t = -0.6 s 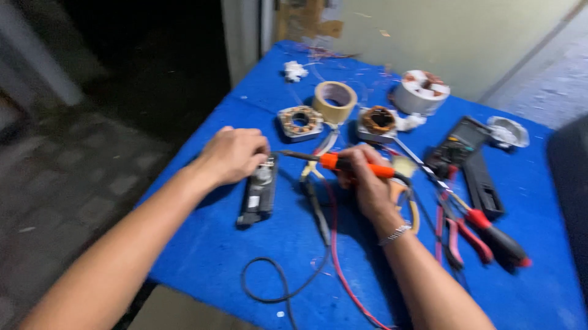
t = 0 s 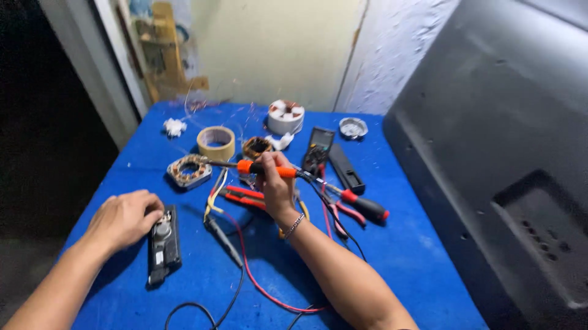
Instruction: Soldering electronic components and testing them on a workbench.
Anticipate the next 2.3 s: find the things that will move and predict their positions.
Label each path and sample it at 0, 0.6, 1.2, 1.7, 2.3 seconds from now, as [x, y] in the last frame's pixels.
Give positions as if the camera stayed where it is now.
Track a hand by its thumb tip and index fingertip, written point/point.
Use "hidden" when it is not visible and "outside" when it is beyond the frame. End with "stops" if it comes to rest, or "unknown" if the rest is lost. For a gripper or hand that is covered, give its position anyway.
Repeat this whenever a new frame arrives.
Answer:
orange-handled soldering iron: [254, 168] [392, 132] [378, 146] [368, 156] [368, 156]
left hand: [156, 212]/[155, 214] [157, 209]/[157, 208] [159, 210]/[159, 207] [155, 232]/[139, 216] [169, 267]/[135, 252]
right hand: [268, 155]/[259, 164] [407, 132]/[394, 133] [378, 127]/[360, 128] outside [297, 233]/[296, 216]

